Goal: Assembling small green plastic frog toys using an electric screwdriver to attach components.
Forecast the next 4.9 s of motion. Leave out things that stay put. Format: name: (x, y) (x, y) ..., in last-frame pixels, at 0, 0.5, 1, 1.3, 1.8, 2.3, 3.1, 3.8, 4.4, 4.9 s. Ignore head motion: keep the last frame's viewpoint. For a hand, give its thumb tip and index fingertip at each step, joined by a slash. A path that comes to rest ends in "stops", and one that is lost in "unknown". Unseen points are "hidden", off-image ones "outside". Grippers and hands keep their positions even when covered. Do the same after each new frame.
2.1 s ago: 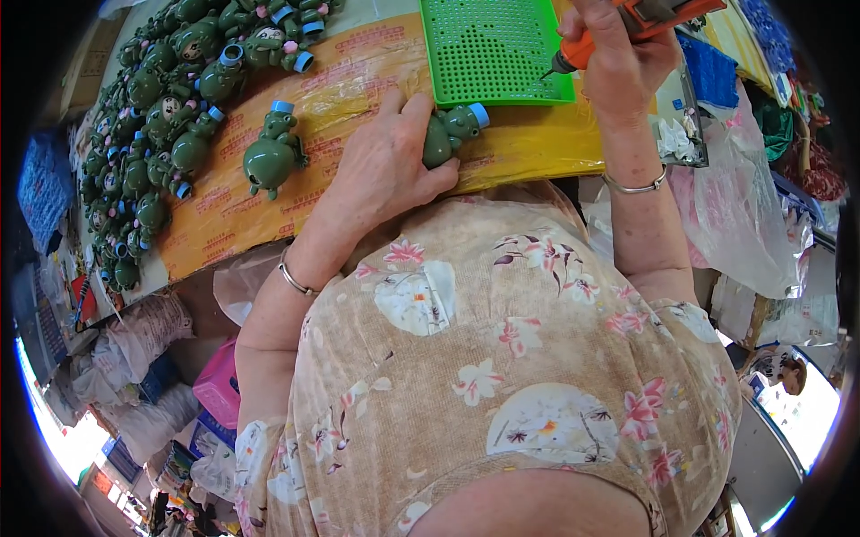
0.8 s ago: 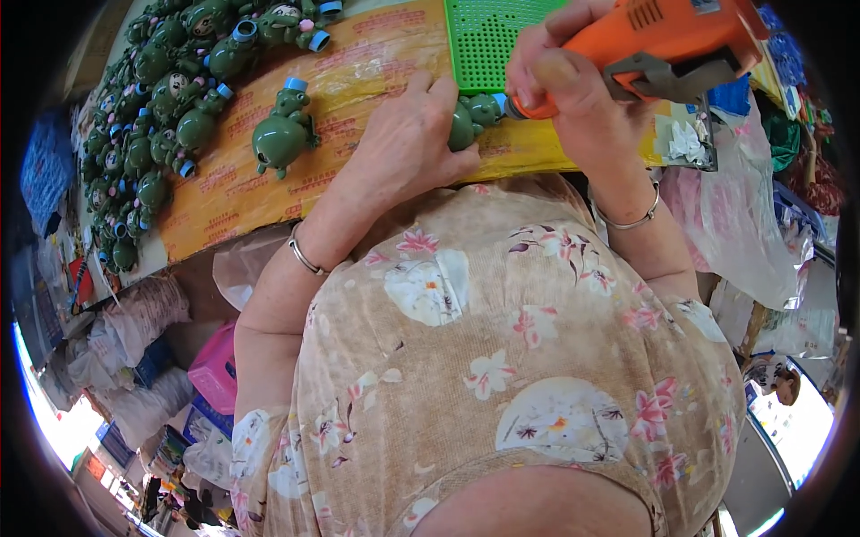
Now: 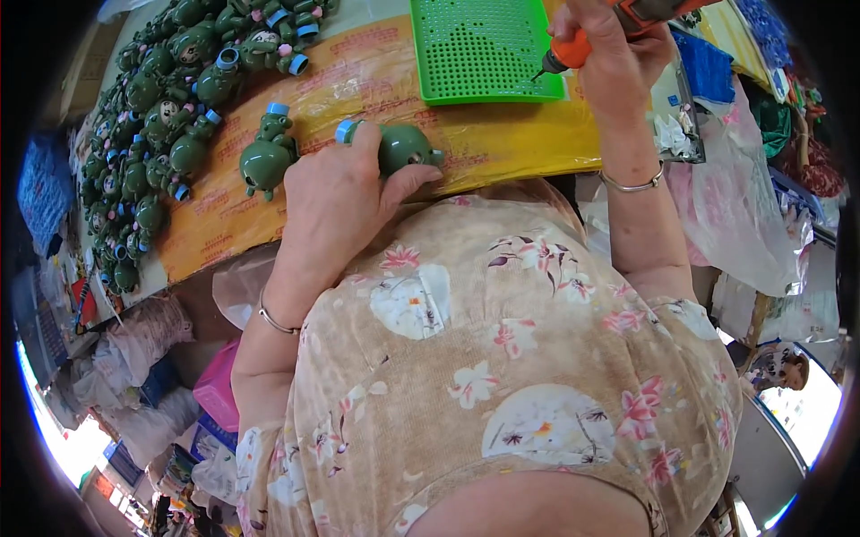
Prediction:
orange electric screwdriver: (621, 20) (620, 21) (648, 44) (602, 33) (546, 31) (619, 21) (606, 21) (638, 56) (588, 49) (639, 47)
green plastic toy with blue cap: (394, 145) (408, 149) (432, 142) (434, 142) (437, 143) (426, 138) (433, 136) (438, 137) (439, 135) (420, 142)
left hand: (409, 182)/(379, 140) (425, 182)/(417, 112) (444, 163)/(424, 120) (443, 163)/(423, 125) (442, 165)/(428, 125) (444, 168)/(415, 122) (448, 160)/(418, 118) (451, 158)/(427, 114) (448, 159)/(428, 121) (434, 173)/(414, 124)
right hand: outside outside (565, 22)/outside (468, 76)/(490, 9) (421, 84)/(465, 13) outside outside (530, 130)/(582, 25) (469, 119)/(494, 43) (589, 82)/outside

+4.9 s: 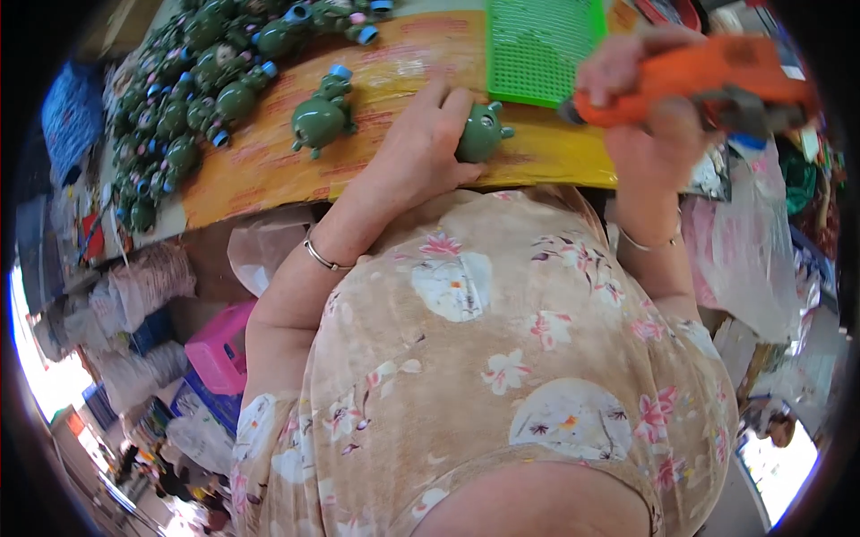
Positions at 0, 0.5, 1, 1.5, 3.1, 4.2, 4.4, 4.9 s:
orange electric screwdriver: (699, 83) (654, 72) (651, 47) (668, 73) (705, 56) (722, 81) (686, 68) (671, 65)
green plastic toy with blue cap: (474, 133) (343, 130) (321, 258) hidden hidden hidden hidden hidden
green plastic toy with blue cap: (321, 115) (301, 109) (314, 235) hidden hidden hidden hidden hidden
green plastic toy with blue cap: hidden hidden hidden (195, 140) (427, 119) (502, 140) stops
left hand: (482, 165)/(473, 114) (359, 169)/(336, 106) (328, 247)/(318, 240) (218, 120)/(185, 120) (430, 147)/(431, 91) (507, 167)/(498, 118) stops
right hand: (654, 103)/(645, 31) (650, 82)/(626, 28) (630, 58)/(611, 13) (622, 82)/(624, 34) (648, 32)/(666, 24) (698, 42)/(704, 26) (602, 56)/(633, 26) (536, 113)/(596, 37)

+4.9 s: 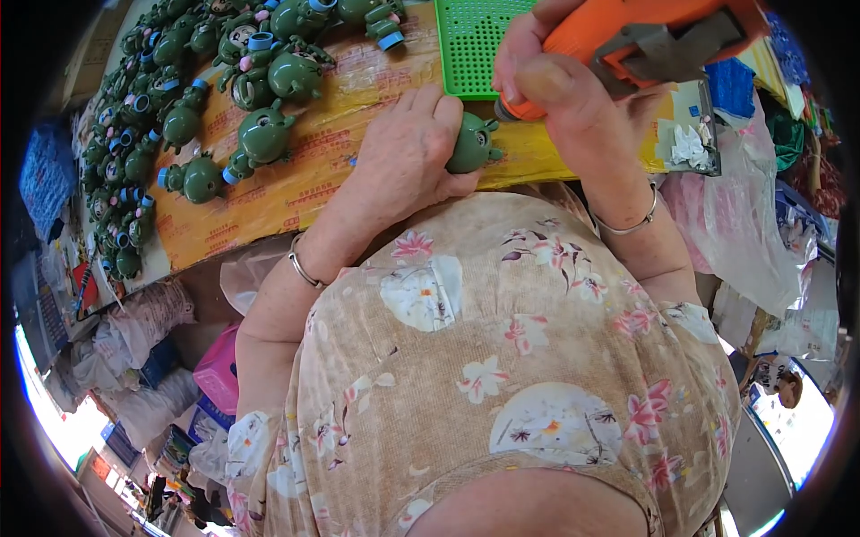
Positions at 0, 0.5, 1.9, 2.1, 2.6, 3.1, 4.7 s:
orange electric screwdriver: (632, 40) (627, 49) (667, 52) (655, 55) (614, 57) (669, 30) (669, 63)
green plastic toy with blue cap: (462, 142) (462, 141) (449, 129) (450, 131) (451, 131) (414, 131) (453, 136)
left hand: (467, 168)/(450, 122) (469, 167)/(451, 120) (461, 155)/(433, 114) (462, 155)/(436, 111) (459, 160)/(440, 115) (451, 150)/(411, 100) (458, 155)/(439, 113)
right hand: (471, 125)/(533, 19) (540, 50)/(537, 6) (532, 37)/outside (526, 69)/outside (450, 121)/(475, 52) (624, 6)/outside (564, 56)/outside

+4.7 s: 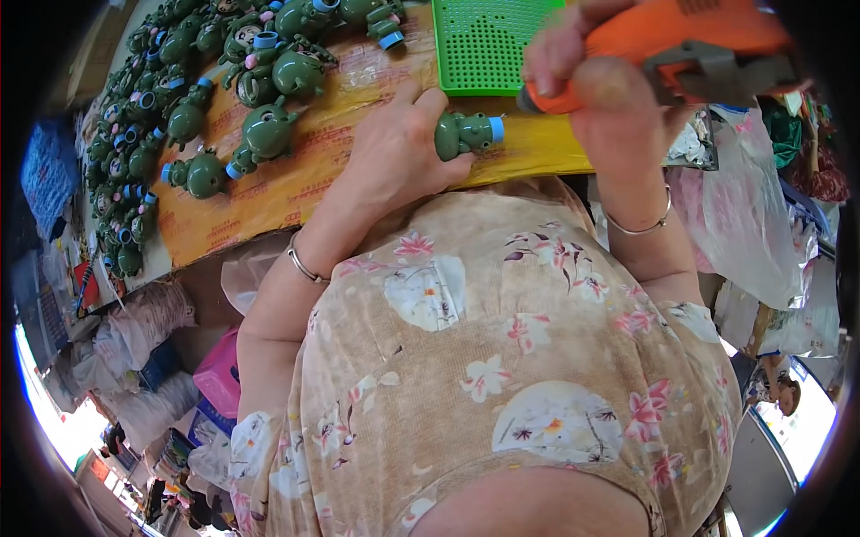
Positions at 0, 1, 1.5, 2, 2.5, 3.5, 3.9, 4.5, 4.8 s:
orange electric screwdriver: (672, 54) (625, 30) (670, 30) (653, 28) (698, 70) (653, 64) (658, 82) (657, 78) (629, 78)
left hand: (464, 154)/(444, 112) (467, 152)/(440, 114) (456, 154)/(431, 117) (457, 150)/(431, 116) (466, 145)/(434, 108) (469, 145)/(440, 108) (465, 144)/(435, 111) (461, 144)/(433, 110) (451, 148)/(422, 115)
right hand: (572, 44)/outside (505, 39)/outside (614, 7)/outside (603, 7)/outside (745, 122)/(718, 11) (525, 83)/(561, 34) (540, 109)/(569, 28) (551, 113)/(557, 42) (543, 121)/(556, 67)

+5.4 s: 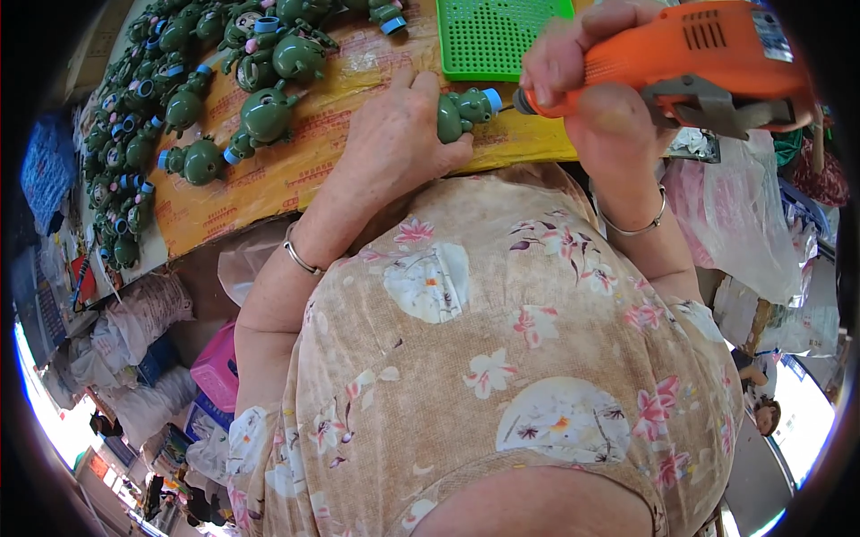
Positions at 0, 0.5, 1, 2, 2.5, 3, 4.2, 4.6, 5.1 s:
orange electric screwdriver: (679, 70) (665, 70) (662, 65) (637, 38) (654, 41) (644, 51) (643, 46) (671, 52) (674, 65)
left hand: (459, 133)/(429, 98) (461, 135)/(433, 101) (471, 136)/(436, 97) (475, 135)/(440, 100) (479, 133)/(443, 96) (483, 122)/(437, 94) (476, 127)/(445, 98) (473, 131)/(458, 94) (477, 134)/(477, 118)
right hand: (638, 84)/outside (636, 121)/(616, 109) (621, 132)/(571, 139) (491, 70)/outside (545, 133)/(615, 25) (520, 93)/(574, 8) (508, 74)/(556, 10) (557, 79)/outside (777, 97)/outside

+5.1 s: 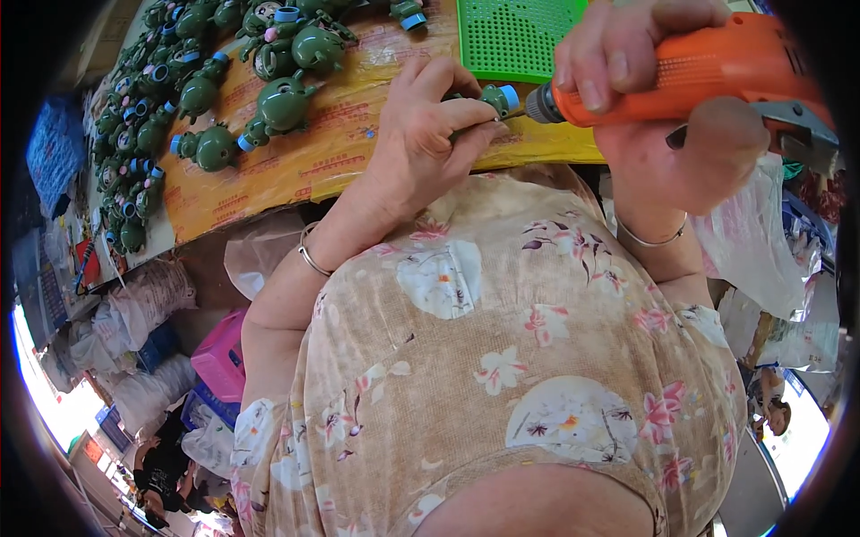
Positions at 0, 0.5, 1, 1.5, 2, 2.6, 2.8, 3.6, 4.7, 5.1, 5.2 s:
orange electric screwdriver: (692, 74) (685, 70) (669, 50) (653, 56) (669, 38) (709, 30) (689, 19) (684, 18) (665, 32) (689, 37) (700, 26)
green plastic toy with blue cap: (480, 106) (474, 111) (477, 111) (479, 111) (307, 128) (302, 121) stops
green plastic toy with blue cap: (318, 46) (318, 46) (318, 46) (318, 46) (318, 46) (419, 56) (457, 110) (495, 99) (503, 111) (505, 106) (503, 104)
left hand: (492, 133)/(493, 118) (492, 132)/(488, 95) (482, 144)/(461, 97) (478, 134)/(465, 97) (348, 120)/(325, 85) (411, 91)/(401, 54) (440, 144)/(431, 101) (487, 152)/(485, 81) (498, 145)/(488, 99) (492, 150)/(482, 97) (494, 153)/(482, 94)
right hand: (788, 109)/outside (739, 72)/outside (575, 93)/(619, 17) (506, 73)/(530, 26) (610, 76)/(603, 6) (653, 11)/outside (617, 1)/outside (626, 12)/outside (534, 90)/outside (580, 41)/outside outside

